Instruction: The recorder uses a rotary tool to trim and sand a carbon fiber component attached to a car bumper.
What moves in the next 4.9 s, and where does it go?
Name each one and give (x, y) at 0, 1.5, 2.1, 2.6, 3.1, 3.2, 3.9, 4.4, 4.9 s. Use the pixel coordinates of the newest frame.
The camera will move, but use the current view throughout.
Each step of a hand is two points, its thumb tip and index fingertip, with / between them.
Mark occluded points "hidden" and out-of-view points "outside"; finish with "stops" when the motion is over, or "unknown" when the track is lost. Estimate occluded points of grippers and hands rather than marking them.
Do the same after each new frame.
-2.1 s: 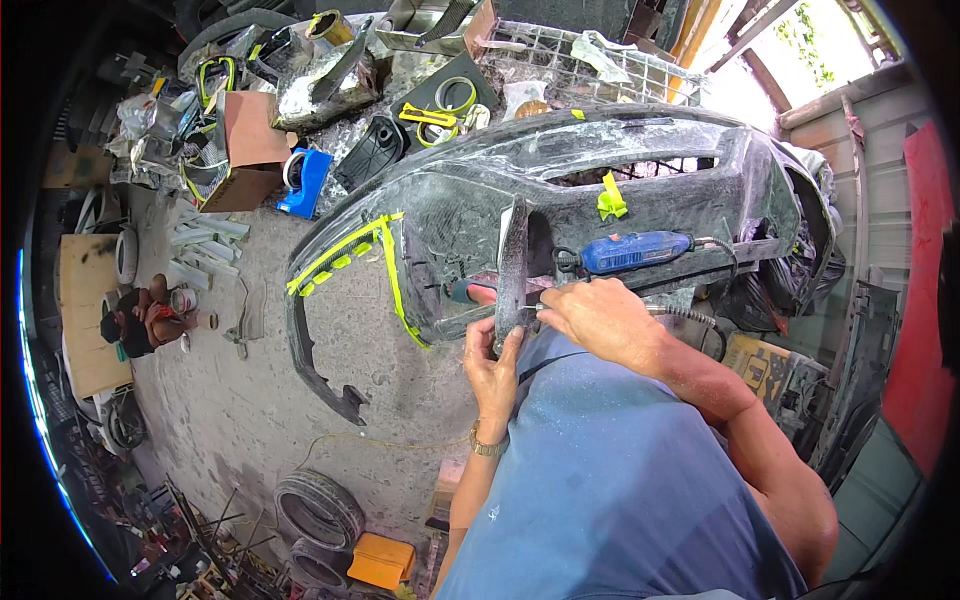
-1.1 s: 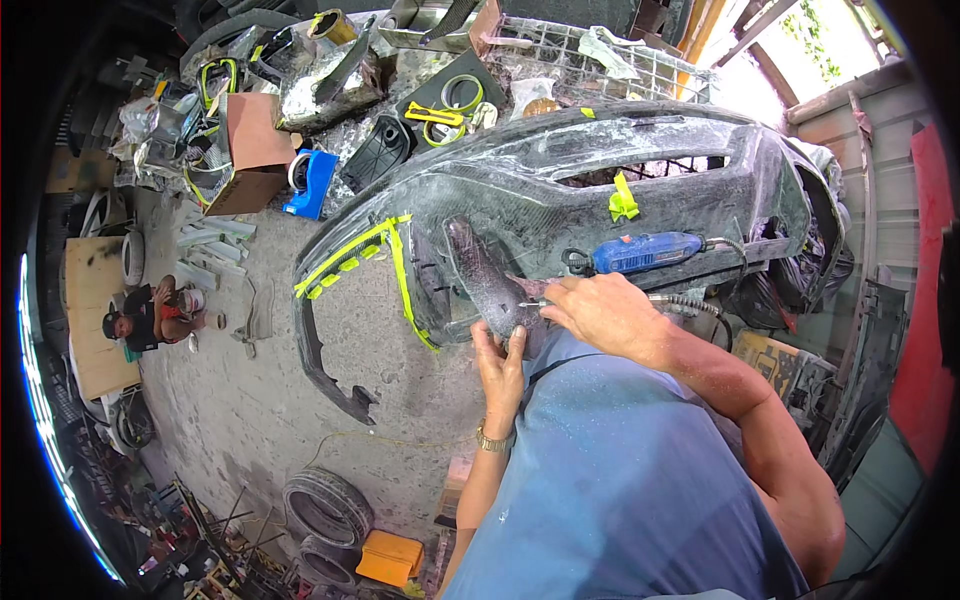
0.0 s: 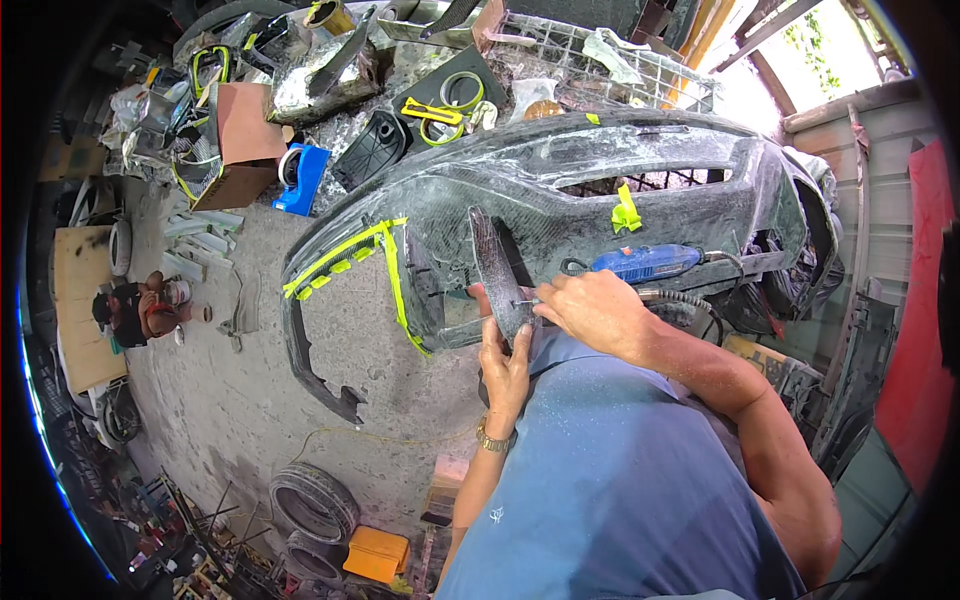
curved carbon fiber piece: (499, 276) (498, 277) (497, 277) (498, 279) (500, 280) (500, 280) (494, 281) (469, 286) (463, 277)
rotary tool flex-shaft handpiece: (574, 298) (574, 301) (574, 301) (575, 305) (575, 305) (575, 305) (579, 295) (571, 256) (577, 255)
left hand: (527, 327)/(515, 317) (525, 329)/(515, 318) (525, 330)/(512, 318) (526, 330)/(516, 321) (526, 330)/(516, 322) (526, 331)/(515, 323) (520, 332)/(509, 322) (504, 337)/(466, 304) (500, 341)/(430, 318)
right hand: (541, 313)/(554, 301) (542, 314)/(553, 300) (541, 316)/(551, 302) (541, 318)/(550, 302) (542, 320)/(554, 306) (542, 321)/(554, 307) (547, 308)/(554, 294) (535, 254)/(531, 236) (547, 252)/(536, 233)

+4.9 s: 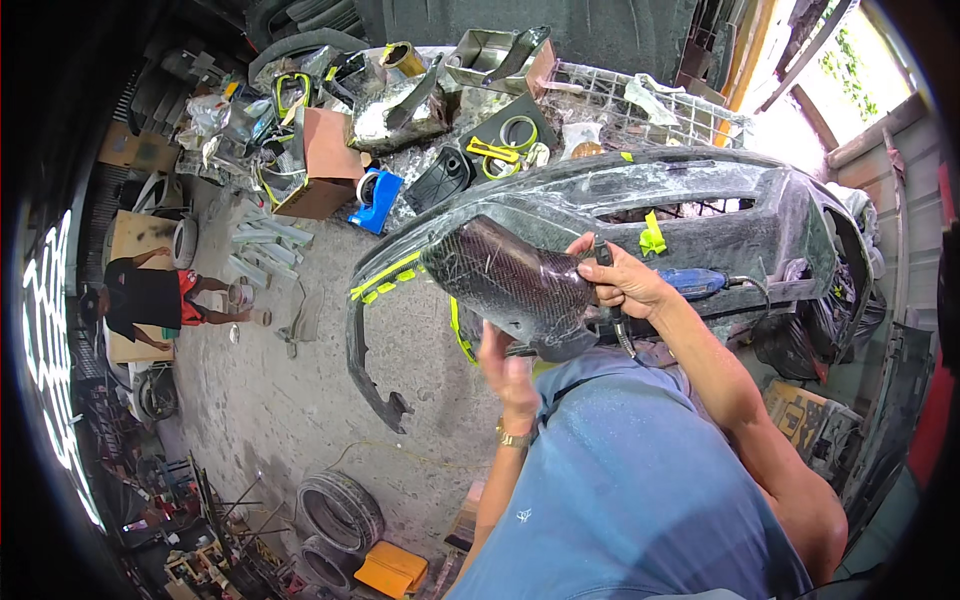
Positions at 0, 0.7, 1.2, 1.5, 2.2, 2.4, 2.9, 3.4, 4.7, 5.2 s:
curved carbon fiber piece: (510, 285) (519, 314) (525, 326) (528, 332) (531, 331) stops
rotary tool flex-shaft handpiece: (607, 271) (618, 253) (618, 333) (619, 337) (616, 344) stops
left hand: (538, 345)/(479, 319) (474, 329)/(477, 322) (472, 343)/(480, 332) (478, 353)/(483, 343) (485, 352)/(477, 347) (485, 353)/(479, 345) (484, 356)/(486, 342) (483, 356)/(487, 343) (486, 361)/(493, 346) (487, 362)/(494, 346)
right hand: (581, 267)/(574, 252) (597, 225)/(596, 226) (593, 337)/(596, 315) (593, 342)/(605, 332) (586, 350)/(598, 340) stops

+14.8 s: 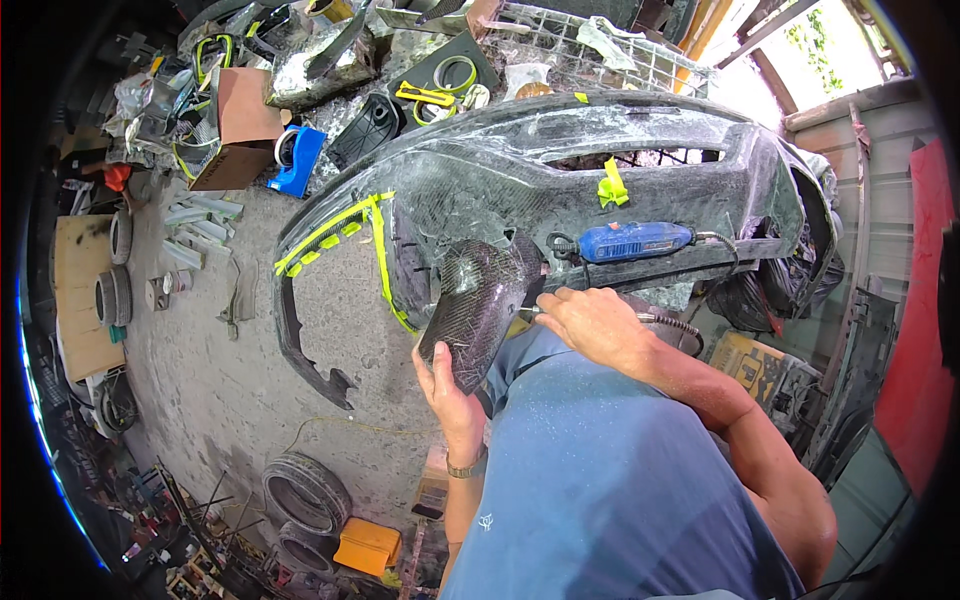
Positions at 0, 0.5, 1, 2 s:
curved carbon fiber piece: (478, 309) (480, 309) (478, 310) (482, 281)
left hand: (436, 346)/(430, 327) (436, 346)/(425, 329) (430, 349)/(432, 327) (455, 347)/(455, 326)

